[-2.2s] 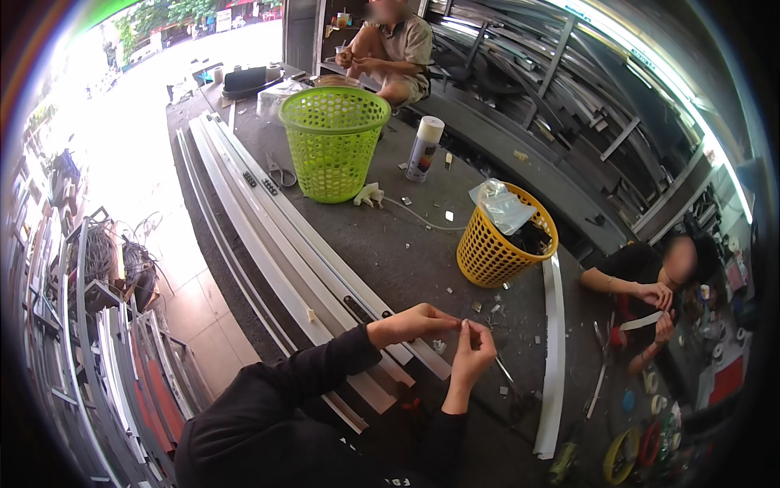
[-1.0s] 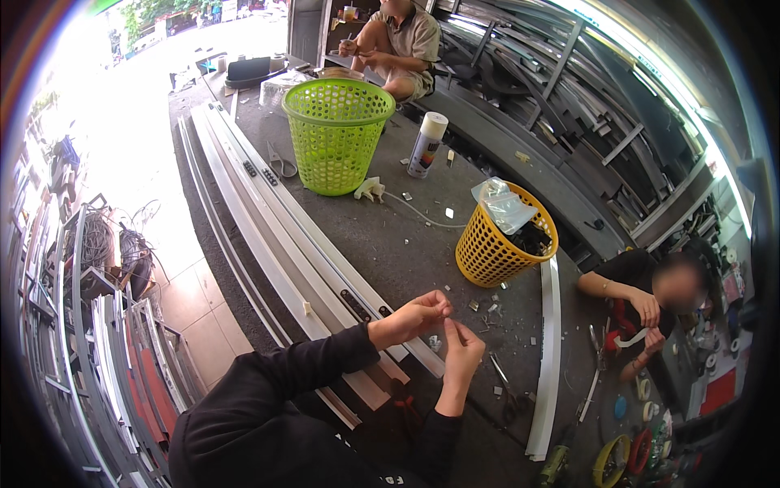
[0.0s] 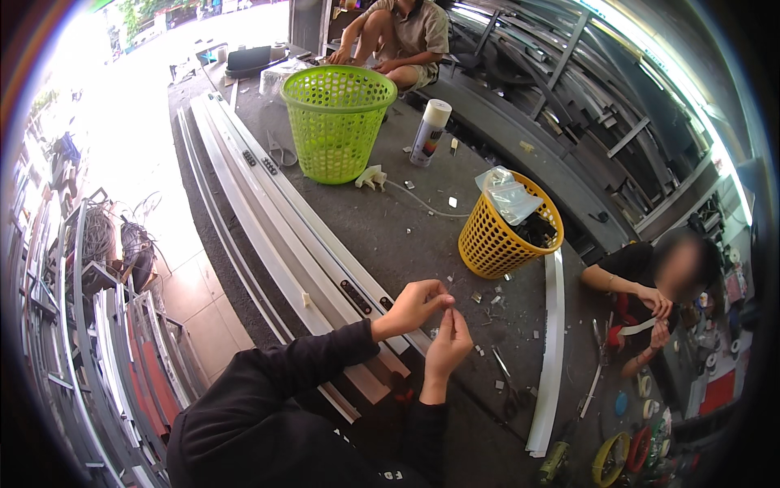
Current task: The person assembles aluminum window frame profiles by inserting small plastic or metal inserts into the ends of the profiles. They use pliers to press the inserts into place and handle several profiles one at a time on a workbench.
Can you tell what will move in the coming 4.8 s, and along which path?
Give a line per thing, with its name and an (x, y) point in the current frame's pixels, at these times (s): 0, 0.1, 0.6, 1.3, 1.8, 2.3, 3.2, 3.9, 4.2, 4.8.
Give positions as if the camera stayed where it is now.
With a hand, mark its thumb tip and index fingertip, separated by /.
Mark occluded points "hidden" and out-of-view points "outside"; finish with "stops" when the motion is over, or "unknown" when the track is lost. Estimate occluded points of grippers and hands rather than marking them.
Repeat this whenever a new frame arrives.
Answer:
left hand: (450, 298)/(444, 302) (450, 296)/(443, 301) (455, 307)/(457, 299) (454, 311)/(453, 305) stops

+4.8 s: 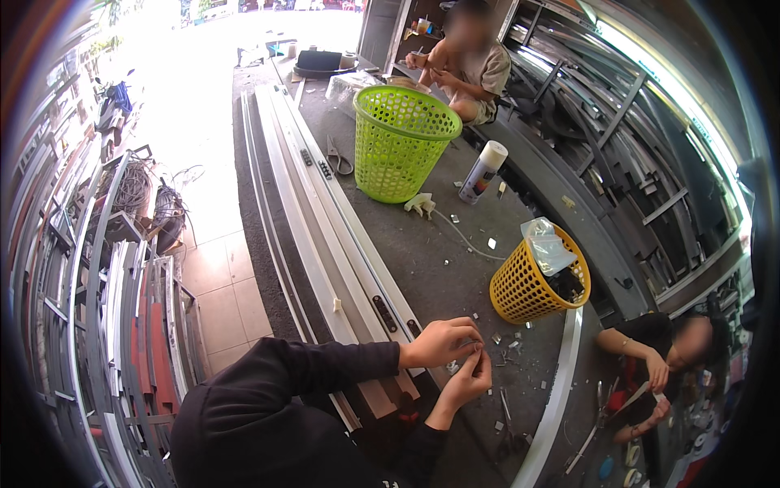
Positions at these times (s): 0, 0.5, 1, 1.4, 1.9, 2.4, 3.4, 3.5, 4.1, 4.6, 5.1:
thin gray cord: (483, 348) (482, 347) hidden hidden hidden hidden hidden hidden (477, 347) (470, 342) (463, 336)
left hand: (476, 349)/(478, 343) (483, 344)/(489, 322) outside/(518, 453) outside/(503, 461) outside/(536, 460) outside/(539, 465) (518, 427)/(530, 378) (524, 399)/(525, 359) (476, 343)/(483, 329) (469, 339)/(464, 335) (460, 316)/(452, 325)

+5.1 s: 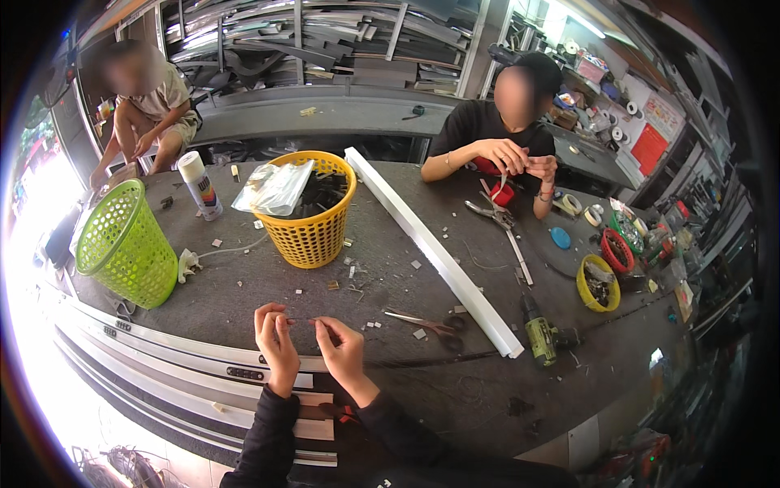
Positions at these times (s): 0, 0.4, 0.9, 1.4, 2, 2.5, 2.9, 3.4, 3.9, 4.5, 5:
left hand: (280, 314)/(288, 322) (276, 317)/(283, 324) (276, 318)/(283, 328) (273, 319)/(282, 328) (235, 354)/(264, 336) (367, 433)/(636, 480) (343, 379)/(355, 359) (311, 324)/(306, 313) (306, 320)/(303, 317) (302, 321)/(297, 322) (299, 322)/(291, 326)

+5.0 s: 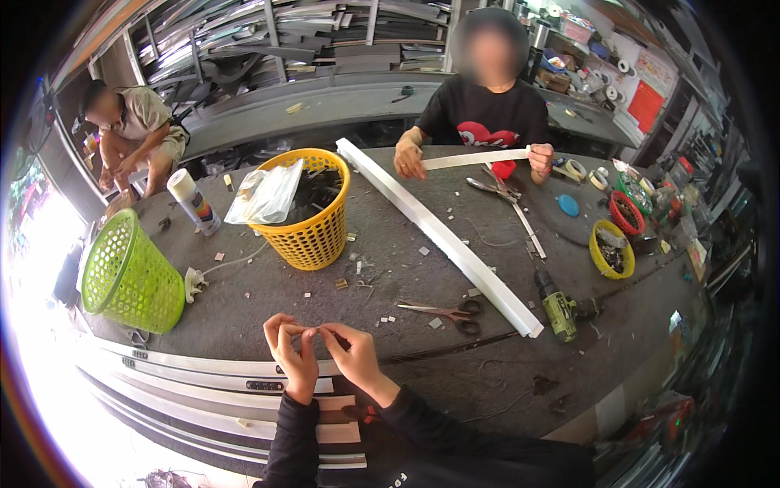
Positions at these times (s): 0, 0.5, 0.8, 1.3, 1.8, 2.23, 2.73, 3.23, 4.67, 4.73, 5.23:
thin gray cord: (317, 328) (317, 324) (323, 322) (322, 323) (322, 324) (323, 325) (322, 326) (333, 322) stops
left hand: (311, 327)/(303, 332) (292, 317)/(277, 294) (320, 323)/(314, 313) (319, 324)/(311, 326) (317, 324)/(309, 327) (318, 326)/(310, 329) (319, 327)/(311, 331) (332, 327)/(319, 325) stops

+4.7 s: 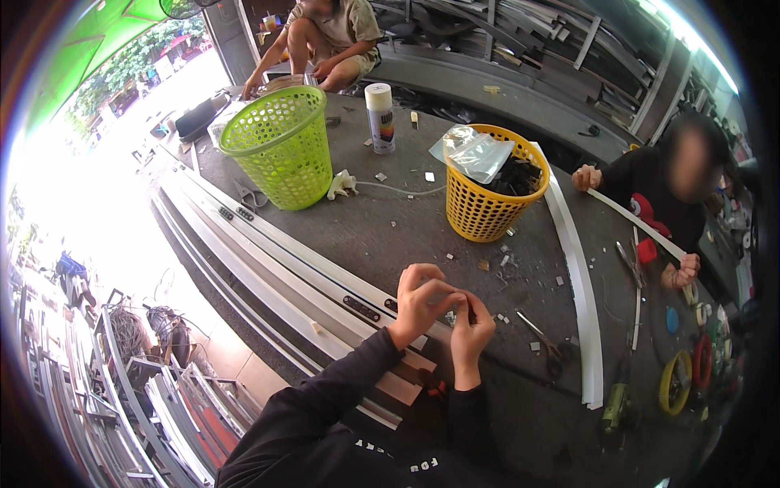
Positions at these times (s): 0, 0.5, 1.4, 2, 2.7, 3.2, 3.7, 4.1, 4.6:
thin gray cord: (466, 293) (465, 293) (464, 292) (441, 286) (432, 291) (434, 291) (436, 291) (439, 289) (441, 287)
left hand: (460, 298)/(451, 289) (459, 298)/(451, 289) (457, 297)/(450, 286) (581, 421)/(631, 387) (575, 347)/(628, 360) (568, 341)/(627, 369) (559, 357)/(622, 362) (511, 396)/(604, 370) (444, 281)/(459, 270)
right hand: (463, 296)/(458, 292) (462, 296)/(458, 291) (461, 295)/(458, 289) (454, 296)/(452, 291) (444, 302)/(445, 296) (446, 302)/(447, 296) (448, 302)/(449, 295) (453, 301)/(453, 295) (446, 294)/(446, 288)

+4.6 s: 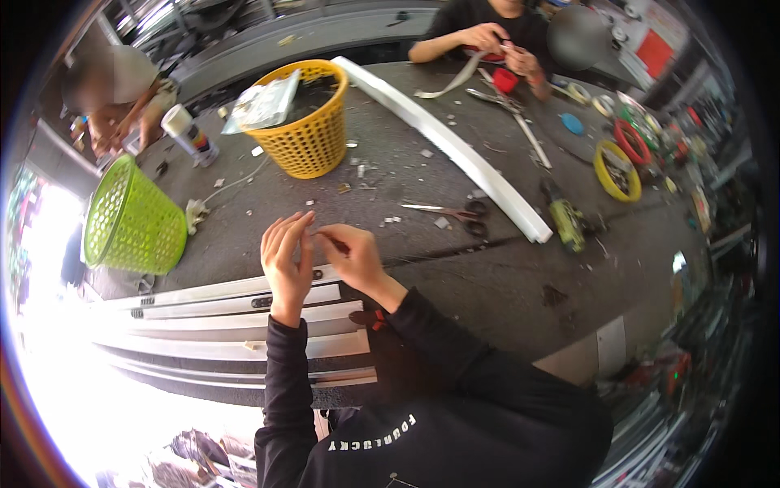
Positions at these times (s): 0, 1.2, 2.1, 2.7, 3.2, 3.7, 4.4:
thin gray cord: (313, 234) hidden (407, 246) hidden hidden hidden hidden
small light gray insert: hidden (357, 246) hidden hidden hidden (398, 290) (385, 368)
left hand: (305, 228)/(309, 210) (297, 231)/(282, 216) (352, 254)/(352, 251) (378, 268)/(380, 249) (382, 266)/(381, 246) (390, 292)/(393, 275) (370, 386)/(368, 361)
right hand: (322, 237)/(319, 232) (375, 250)/(375, 240) (461, 246)/(467, 242) (373, 258)/(365, 241) (387, 250)/(374, 247) (404, 294)/(399, 295) (391, 362)/(391, 362)

